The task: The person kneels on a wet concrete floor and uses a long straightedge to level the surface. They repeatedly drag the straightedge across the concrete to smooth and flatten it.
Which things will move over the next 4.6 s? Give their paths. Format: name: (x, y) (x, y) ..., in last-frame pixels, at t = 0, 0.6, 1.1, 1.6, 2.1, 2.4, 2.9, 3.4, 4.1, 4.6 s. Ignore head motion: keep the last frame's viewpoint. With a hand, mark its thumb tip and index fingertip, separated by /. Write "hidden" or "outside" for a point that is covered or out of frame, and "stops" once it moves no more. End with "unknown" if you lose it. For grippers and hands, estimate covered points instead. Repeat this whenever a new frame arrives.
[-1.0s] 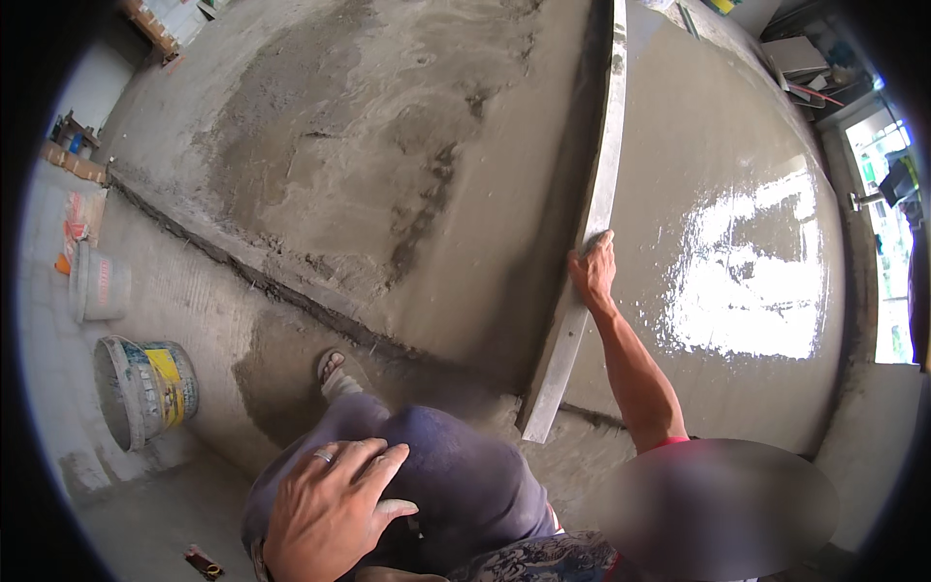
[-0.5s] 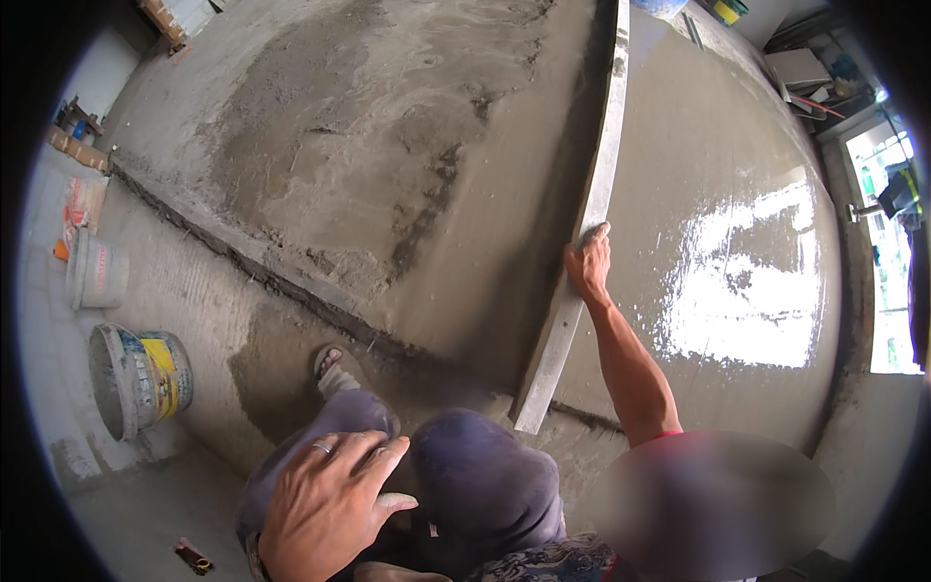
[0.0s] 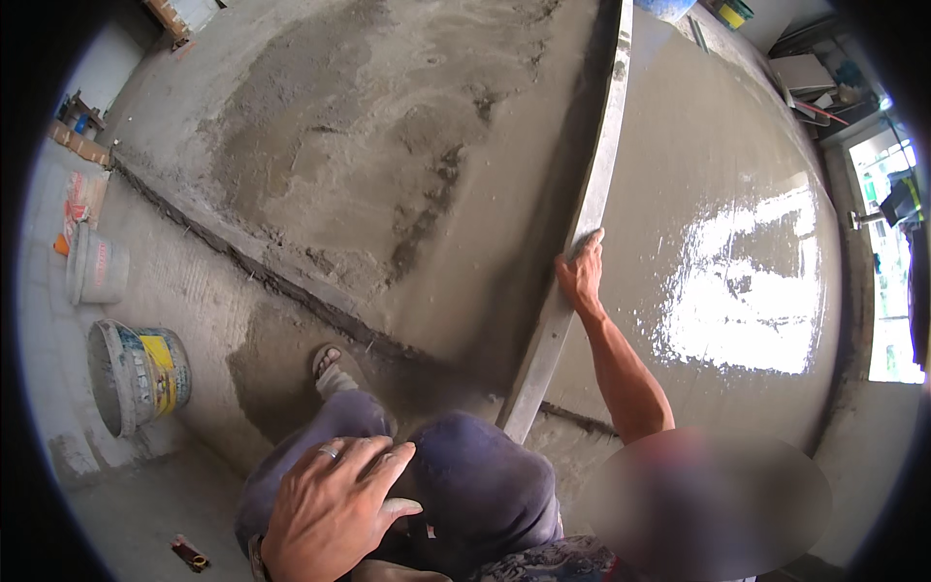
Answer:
long aluminum straightedge: (595, 201) (591, 195) (582, 195) (568, 188) (562, 187) (555, 185) (548, 177) (538, 180) (520, 173) (513, 176)
left hand: (420, 508)/(407, 449) (418, 508)/(404, 449) (415, 509)/(402, 449) (413, 513)/(399, 453) (416, 517)/(403, 460) (413, 514)/(400, 455) (412, 515)/(399, 457) (410, 520)/(399, 461) (393, 522)/(387, 465) (391, 529)/(382, 471)
right hand: (560, 254)/(603, 227) (557, 255)/(581, 212) (552, 250)/(577, 207) (542, 246)/(568, 203) (536, 246)/(561, 202) (530, 242)/(554, 198) (524, 235)/(549, 192) (517, 235)/(542, 191) (505, 226)/(530, 182) (499, 218)/(523, 175)

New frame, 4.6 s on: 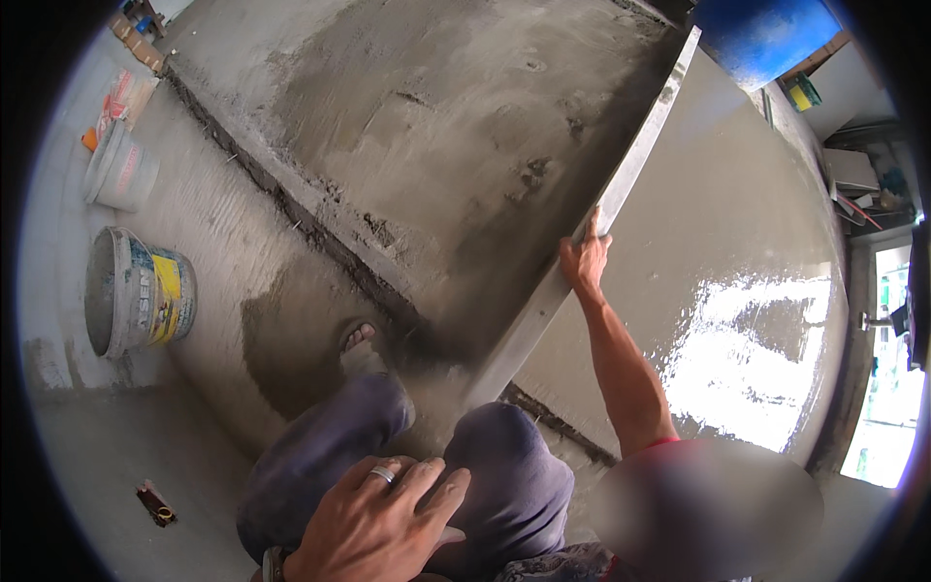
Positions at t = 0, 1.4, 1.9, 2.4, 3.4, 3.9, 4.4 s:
long aluminum straightedge: (607, 207) (594, 188) (573, 177) (566, 175) (545, 149) (575, 120) (575, 120)
left hand: (446, 536)/(459, 477) (433, 570)/(452, 522) (425, 568)/(437, 518) (401, 560)/(408, 516) (401, 538)/(406, 479) (406, 437)/(396, 382) (438, 395)/(435, 341)
right hand: (567, 239)/(600, 204) (551, 220)/(586, 185) (536, 208)/(573, 173) (530, 198)/(565, 165) (495, 192)/(529, 163) (461, 407)/(476, 369) (472, 396)/(483, 363)

